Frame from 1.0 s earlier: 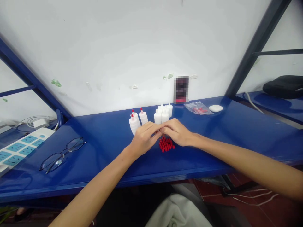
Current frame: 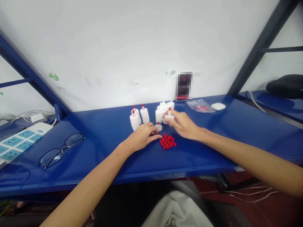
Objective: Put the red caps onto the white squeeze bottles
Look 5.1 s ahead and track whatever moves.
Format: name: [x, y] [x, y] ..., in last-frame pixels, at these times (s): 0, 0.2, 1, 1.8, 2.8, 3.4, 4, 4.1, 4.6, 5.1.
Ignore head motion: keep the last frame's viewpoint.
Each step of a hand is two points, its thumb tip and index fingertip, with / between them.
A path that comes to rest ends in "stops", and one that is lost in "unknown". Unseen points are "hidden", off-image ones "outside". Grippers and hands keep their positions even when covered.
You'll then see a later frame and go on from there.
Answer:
white squeeze bottle: [169, 118] [170, 115] hidden hidden hidden [170, 121] [167, 116] [167, 116] [168, 120] [170, 124]
left hand: [162, 136]/[158, 135] [158, 128]/[155, 134] [157, 135]/[152, 139] [162, 130]/[160, 131] [163, 134]/[156, 135] [163, 135]/[155, 137] [163, 134]/[157, 135] [163, 134]/[157, 135] [163, 134]/[158, 133] [164, 133]/[163, 129]
right hand: [164, 119]/[163, 118] [168, 117]/[164, 117] [158, 128]/[160, 122] [167, 122]/[170, 131] [170, 121]/[167, 124] [168, 115]/[161, 116] [165, 118]/[160, 111] [163, 118]/[160, 111] [160, 120]/[156, 118] [171, 129]/[163, 121]

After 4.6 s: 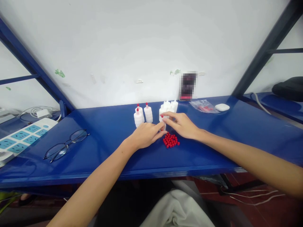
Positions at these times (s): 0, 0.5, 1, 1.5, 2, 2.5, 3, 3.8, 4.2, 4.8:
white squeeze bottle: [163, 124] [163, 123] [163, 122] [163, 124] [164, 124] [163, 120] [154, 118] stops
white squeeze bottle: [172, 119] [174, 123] [177, 130] [177, 127] [177, 124] [173, 122] [169, 119] [172, 128] [169, 125] [172, 132]
small red cap: [162, 117] [162, 118] [163, 117] [163, 117] [163, 117] [164, 111] [154, 112] stops
small red cap: hidden hidden hidden hidden hidden hidden hidden hidden [163, 131] [166, 125]
left hand: [166, 132]/[161, 131] [168, 131]/[166, 128] [170, 133]/[170, 131] [165, 129]/[170, 122] [161, 126]/[162, 127] [163, 133]/[168, 128] [160, 129]/[159, 124] [163, 135]/[168, 133] [162, 131]/[162, 130] [165, 127]/[164, 124]
right hand: [164, 119]/[160, 117] [175, 128]/[167, 120] [170, 135]/[165, 123] [173, 122]/[172, 126] [172, 118]/[172, 125] [170, 122]/[160, 115] [171, 119]/[167, 117] [174, 123]/[170, 123] [171, 128]/[172, 127] [172, 137]/[175, 132]

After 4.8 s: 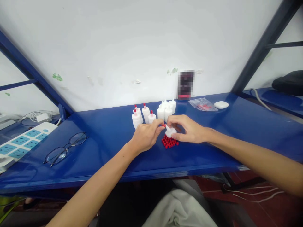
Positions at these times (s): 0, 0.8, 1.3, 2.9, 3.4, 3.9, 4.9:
white squeeze bottle: [171, 132] [169, 129] [169, 124] [147, 120] stops
small red cap: [164, 125] [164, 126] [166, 118] [145, 110] stops
left hand: [163, 128]/[162, 124] [164, 129]/[165, 126] [162, 125]/[157, 134] unknown
right hand: [170, 137]/[173, 131] [171, 136]/[166, 126] [167, 130]/[163, 119] [146, 119]/[146, 111] [174, 107]/[173, 107] [168, 114]/[170, 113] [167, 121]/[163, 120]

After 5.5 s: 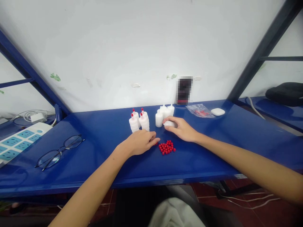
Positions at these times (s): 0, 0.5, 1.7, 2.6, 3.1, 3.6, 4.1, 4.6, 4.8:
white squeeze bottle: [170, 124] [162, 127] [164, 127] [164, 128] [166, 132] [167, 135] stops
left hand: [159, 139]/[151, 143] [156, 138]/[150, 145] [157, 143]/[150, 144] [158, 144]/[148, 147] [158, 138]/[150, 143] [162, 137]/[156, 144] [163, 140]/[157, 148] [164, 138]/[159, 144] [165, 139]/[158, 145]
right hand: [166, 127]/[163, 125] [159, 130]/[154, 125] [161, 130]/[155, 127] [161, 131]/[155, 127] [163, 135]/[160, 136] [162, 137]/[165, 139] [161, 140]/[171, 142] [161, 136]/[173, 140] [162, 135]/[172, 141]

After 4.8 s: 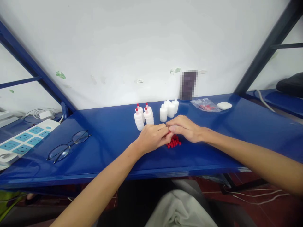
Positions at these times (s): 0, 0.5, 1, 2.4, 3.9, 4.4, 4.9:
white squeeze bottle: [173, 128] [174, 128] [174, 129] [142, 130] hidden [142, 130] [142, 129]
white squeeze bottle: hidden hidden hidden [168, 121] [171, 136] [171, 122] [176, 122]
left hand: [170, 132]/[164, 138] [168, 132]/[163, 138] [170, 133]/[164, 138] [144, 128]/[136, 135] [168, 139]/[159, 141] [140, 116]/[132, 128] [142, 121]/[131, 130]
right hand: [168, 128]/[178, 134] [166, 131]/[175, 134] [166, 132]/[176, 134] [166, 125]/[161, 121] [165, 141]/[174, 141] [166, 126]/[161, 119] [169, 123]/[173, 127]

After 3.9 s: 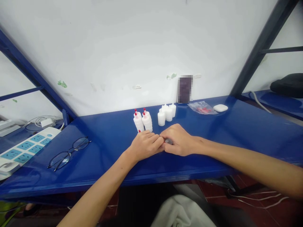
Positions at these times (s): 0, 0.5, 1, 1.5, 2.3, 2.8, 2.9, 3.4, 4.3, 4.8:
white squeeze bottle: [169, 141] [168, 126] [173, 126] [167, 129] [167, 141] [160, 135] [168, 128] [174, 128] [173, 126] [165, 134]
left hand: [166, 144]/[158, 146] [138, 122]/[131, 133] [141, 126]/[130, 135] [149, 131]/[139, 138] [165, 145]/[156, 145] [154, 135]/[146, 141] [139, 124]/[134, 135] [135, 121]/[128, 133] [139, 123]/[130, 133] [157, 137]/[148, 137]
right hand: [164, 145]/[172, 145] [164, 130]/[159, 123] [167, 127]/[171, 131] [162, 130]/[162, 133] [157, 146]/[168, 147] [161, 140]/[157, 135] [165, 131]/[160, 127] [169, 130]/[167, 130] [167, 127]/[173, 131] [160, 140]/[160, 135]

